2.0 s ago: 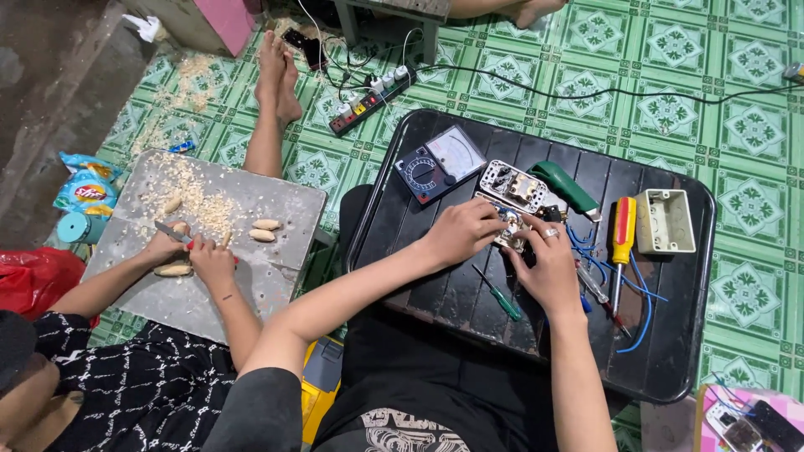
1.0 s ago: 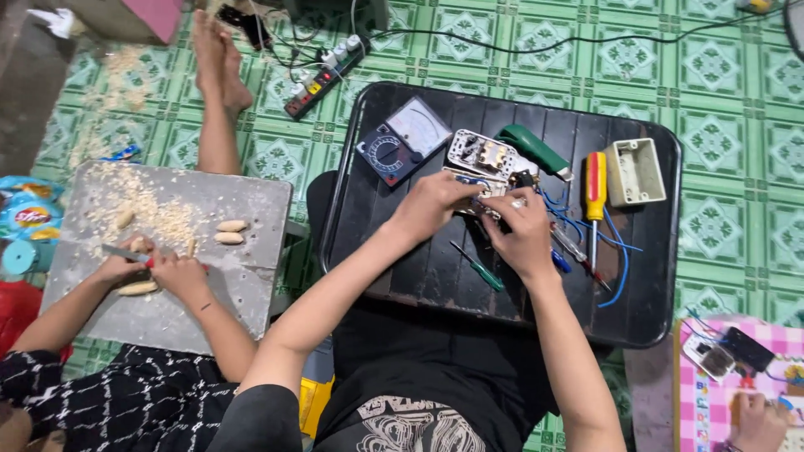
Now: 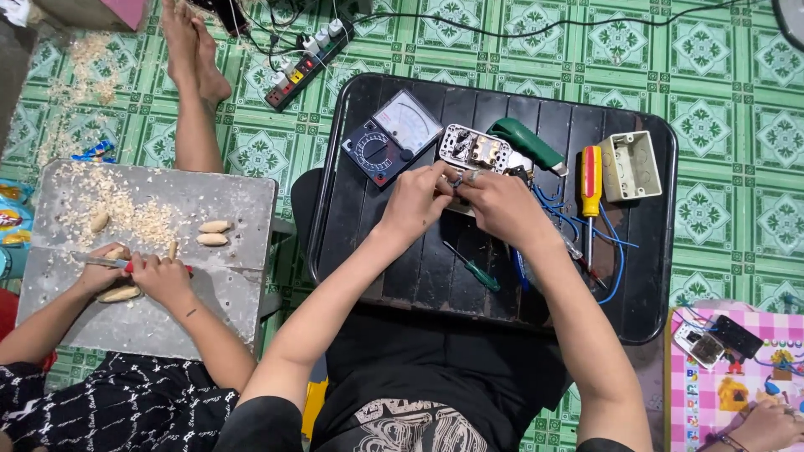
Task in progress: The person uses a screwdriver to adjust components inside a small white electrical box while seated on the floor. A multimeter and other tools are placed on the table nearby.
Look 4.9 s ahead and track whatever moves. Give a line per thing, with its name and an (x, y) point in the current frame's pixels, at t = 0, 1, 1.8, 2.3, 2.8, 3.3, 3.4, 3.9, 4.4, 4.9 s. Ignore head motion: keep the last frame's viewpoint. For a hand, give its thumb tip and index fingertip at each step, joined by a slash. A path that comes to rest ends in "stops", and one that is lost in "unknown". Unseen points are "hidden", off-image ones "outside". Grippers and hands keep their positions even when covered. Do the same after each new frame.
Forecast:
white electrical box with blue wires: (459, 191) (464, 193) (466, 199) (470, 205) (473, 202) (482, 218) (484, 216) (476, 221) (459, 179) (453, 172)
left hand: (448, 199)/(454, 180) (455, 194)/(454, 199) (460, 217)/(451, 203) (458, 223)/(461, 200) (470, 227)/(472, 193) (481, 231)/(471, 206) (482, 231)/(476, 204) (474, 227)/(461, 203) (445, 175)/(440, 170) (442, 174)/(438, 158)
right hand: (471, 194)/(464, 197) (467, 197)/(464, 194) (468, 210)/(467, 189) (471, 233)/(489, 199) (480, 227)/(503, 205) (464, 252)/(505, 228) (463, 248)/(502, 229) (470, 247)/(485, 246) (565, 197)/(571, 203) (524, 244)/(527, 250)

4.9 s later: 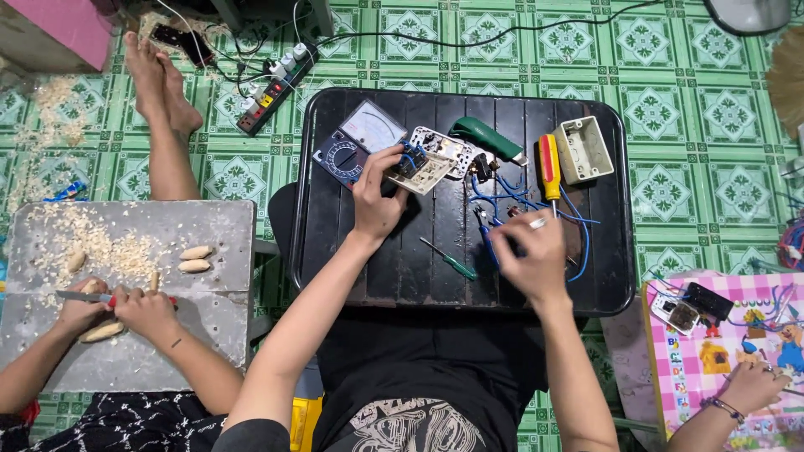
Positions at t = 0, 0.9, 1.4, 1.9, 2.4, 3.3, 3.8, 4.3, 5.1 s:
white electrical box with blue wires: (418, 168) (432, 176) stops
small green-handled screwdriver: (451, 260) (459, 201) (458, 198) (459, 199) (455, 201) (453, 205) (447, 202) stops
left hand: (409, 171)/(403, 156) (419, 176)/(418, 166) (420, 176)/(422, 164) (419, 176)/(421, 164) (418, 175)/(421, 166) (418, 176)/(420, 167) stops
right hand: (493, 229)/(496, 234) (450, 205)/(453, 198) (449, 200)/(450, 193) (449, 201)/(451, 192) (444, 202)/(449, 194) (444, 200)/(444, 183) (443, 207)/(444, 181) (441, 205)/(448, 173) (443, 205)/(447, 172)

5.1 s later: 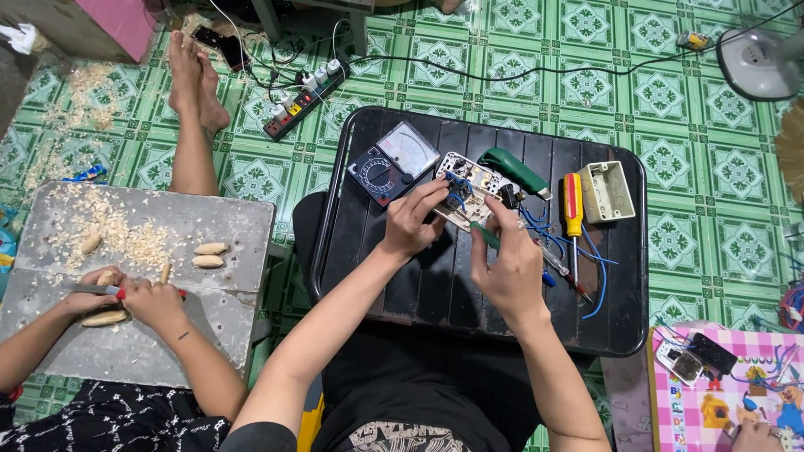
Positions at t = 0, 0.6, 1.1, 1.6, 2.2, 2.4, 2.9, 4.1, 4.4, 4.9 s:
right hand: (477, 229)/(488, 199) (482, 229)/(491, 197) (476, 234)/(486, 201) (476, 237)/(480, 210) (479, 237)/(492, 207) (477, 238)/(492, 209) (470, 239)/(484, 209) (481, 238)/(508, 200) (482, 239)/(509, 199) (479, 233)/(500, 198)

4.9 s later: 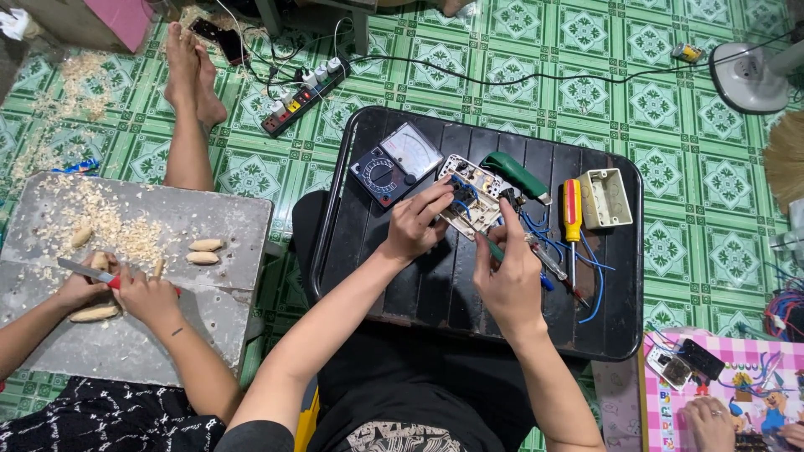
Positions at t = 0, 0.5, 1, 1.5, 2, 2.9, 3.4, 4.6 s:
white electrical box with blue wires: (470, 207) (468, 207) (467, 205) (466, 197) (509, 184) (501, 172) stops
small green-handled screwdriver: (486, 240) (481, 239) (478, 238) (487, 224) (536, 194) (527, 178) (524, 180) (519, 191)
left hand: (454, 206)/(457, 195) (453, 207)/(461, 195) (453, 205)/(459, 194) (452, 199)/(453, 190) (491, 183)/(494, 172) (484, 172)/(489, 160) (483, 170)/(488, 160) (485, 174)/(487, 167)
right hand: (482, 236)/(505, 201) (474, 239)/(497, 203) (474, 239)/(483, 202) (484, 226)/(498, 184) (550, 192)/(536, 191) (547, 187)/(544, 180) (540, 190)/(537, 190) (527, 203)/(535, 201)

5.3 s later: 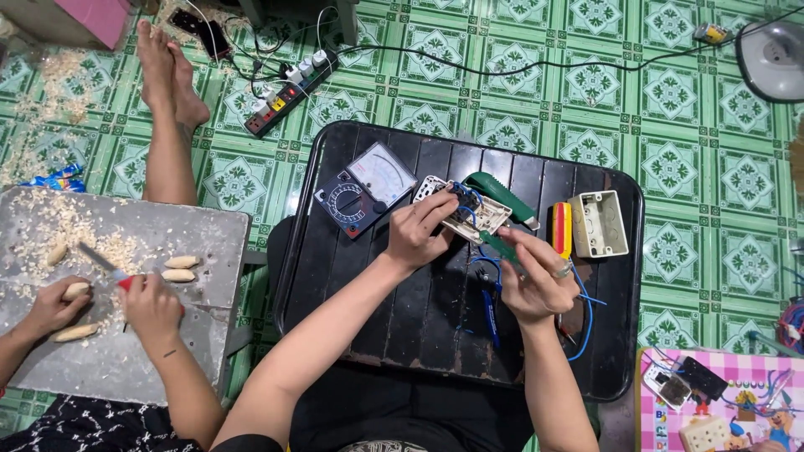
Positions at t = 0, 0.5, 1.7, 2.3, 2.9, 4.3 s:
right hand: (497, 255)/(508, 246) (505, 252)/(511, 250) (496, 247)/(510, 247) (507, 245)/(517, 244) (498, 243)/(495, 240) (490, 241)/(482, 228)

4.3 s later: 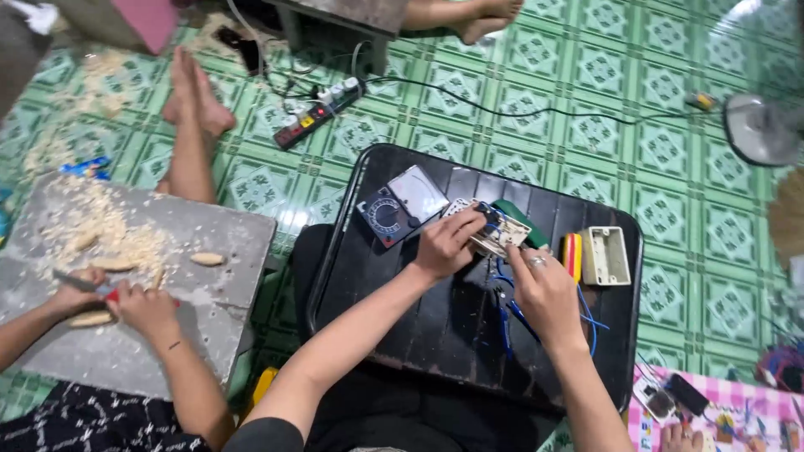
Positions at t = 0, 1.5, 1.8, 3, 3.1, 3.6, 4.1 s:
right hand: (515, 260)/(509, 247) (509, 257)/(506, 249) (510, 254)/(507, 246) (505, 257)/(506, 254) (506, 259)/(506, 255) (503, 263)/(505, 258) (506, 267)/(516, 270)

